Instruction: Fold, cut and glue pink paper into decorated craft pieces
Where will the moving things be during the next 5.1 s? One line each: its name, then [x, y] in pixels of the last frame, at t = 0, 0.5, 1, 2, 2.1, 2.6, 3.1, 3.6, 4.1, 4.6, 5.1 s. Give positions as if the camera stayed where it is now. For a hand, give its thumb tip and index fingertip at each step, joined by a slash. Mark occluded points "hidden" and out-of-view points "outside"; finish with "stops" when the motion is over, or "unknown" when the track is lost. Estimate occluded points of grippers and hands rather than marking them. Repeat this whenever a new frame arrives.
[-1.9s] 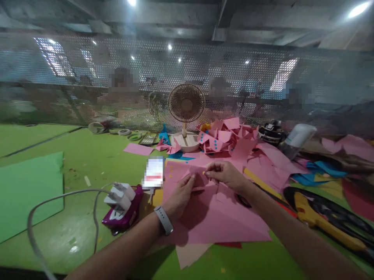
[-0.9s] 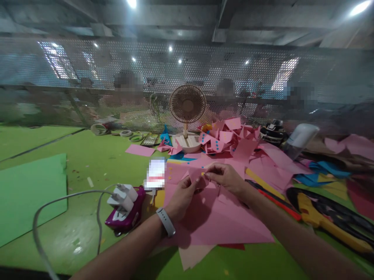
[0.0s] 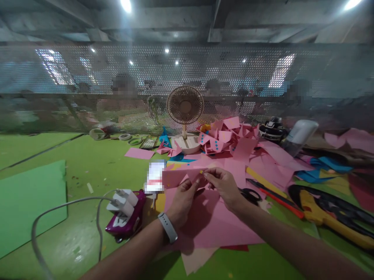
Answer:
folded pink paper piece: [185, 178] [185, 178] [188, 178] [191, 179] [191, 180] [195, 187] [197, 187] [202, 189] stops
yellow hot glue gun: [323, 217] [323, 217] [323, 217] [323, 217] [323, 217] [323, 217] [323, 217] [323, 217] [317, 208] hidden hidden
left hand: [202, 179]/[204, 178] [203, 180]/[206, 177] [203, 181]/[205, 181] [199, 179]/[199, 184] [200, 181]/[200, 189] [202, 181]/[203, 176] [203, 184]/[207, 183] [202, 181]/[208, 180] [200, 189]/[201, 195] [195, 189]/[196, 193] [202, 188]/[205, 192]
right hand: [205, 174]/[205, 175] [205, 174]/[207, 175] [208, 169]/[208, 167] [220, 156]/[219, 155] [220, 155]/[219, 155] [206, 170]/[204, 170] [212, 166]/[210, 166] [243, 189]/[241, 188] [320, 207]/[311, 199] unknown

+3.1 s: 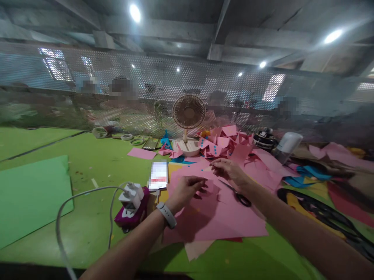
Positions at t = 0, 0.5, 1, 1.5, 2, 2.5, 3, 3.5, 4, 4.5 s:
yellow hot glue gun: [299, 208] [299, 208] [300, 205] hidden hidden hidden hidden [232, 188] [231, 187] hidden
left hand: [205, 182]/[208, 181] [205, 178]/[209, 179] [201, 186]/[201, 193] [197, 186]/[197, 190] [203, 185]/[205, 189] [203, 188]/[206, 190] stops
right hand: [214, 165]/[212, 166] [240, 186]/[238, 187] [303, 205]/[296, 198] unknown

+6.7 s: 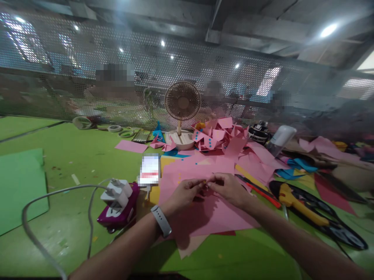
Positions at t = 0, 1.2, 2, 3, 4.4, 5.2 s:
folded pink paper piece: [198, 187] [198, 187] [193, 175] [190, 176] stops
left hand: [208, 185]/[211, 185] [203, 189]/[202, 199] [206, 179]/[201, 188] [207, 181]/[206, 185] [209, 181]/[211, 179] [209, 184]/[210, 187]
right hand: [209, 184]/[206, 187] [212, 182]/[213, 185] [210, 179]/[209, 179] [211, 179]/[209, 180] [211, 179]/[208, 179] [211, 177]/[210, 177]

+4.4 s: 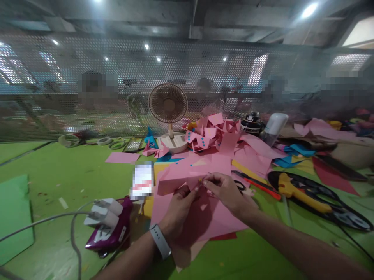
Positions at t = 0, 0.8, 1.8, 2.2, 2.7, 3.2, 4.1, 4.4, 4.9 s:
folded pink paper piece: [181, 185] [183, 185] [180, 185] [179, 184] [179, 184] [179, 183] [186, 189] [175, 180] [179, 182]
yellow hot glue gun: [298, 193] [298, 193] [298, 193] [298, 193] [298, 193] [298, 193] [294, 186] [293, 184] [247, 165]
left hand: [201, 186]/[204, 183] [202, 190]/[205, 192] [197, 187]/[198, 192] [195, 186]/[196, 191] [194, 185]/[197, 191] [193, 185]/[191, 186] [187, 181]/[185, 185] [186, 180]/[187, 181] [187, 181]/[186, 187]
right hand: [205, 183]/[203, 183] [204, 181]/[204, 181] [204, 185]/[203, 186] [220, 165]/[214, 177] [209, 175]/[206, 180] [248, 149]/[244, 148] unknown

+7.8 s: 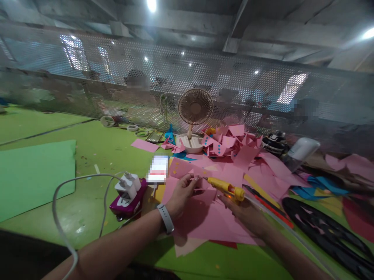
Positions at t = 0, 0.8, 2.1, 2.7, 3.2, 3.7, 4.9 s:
folded pink paper piece: [189, 173] [189, 172] [190, 171] [190, 173] [197, 183] [202, 182] [205, 183]
yellow hot glue gun: [230, 190] [232, 190] [232, 190] [236, 188] [279, 205] [310, 217] [318, 227]
left hand: [202, 177]/[200, 183] [202, 178]/[201, 183] [204, 178]/[200, 184] [202, 177]/[199, 184] [200, 176]/[195, 182] [203, 177]/[200, 181] [183, 210]/[182, 210]

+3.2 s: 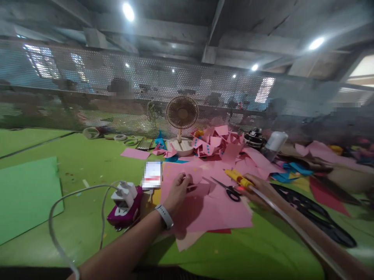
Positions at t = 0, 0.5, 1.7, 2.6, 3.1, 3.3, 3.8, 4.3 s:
yellow hot glue gun: [259, 188] [285, 196] [289, 201] stops
black-handled scissors: [228, 191] [228, 191] [228, 191] [229, 190] [231, 189] [232, 187] [233, 186] [235, 177]
small yellow paper scrap: hidden hidden hidden hidden [189, 178] [193, 177] [191, 172] [196, 173]
left hand: [194, 175]/[190, 181] [196, 176]/[194, 180] [181, 209]/[180, 209] [181, 205]/[181, 203] [190, 182]/[190, 180] [192, 181]/[195, 179] [194, 173]/[195, 176] [198, 175]/[200, 179]

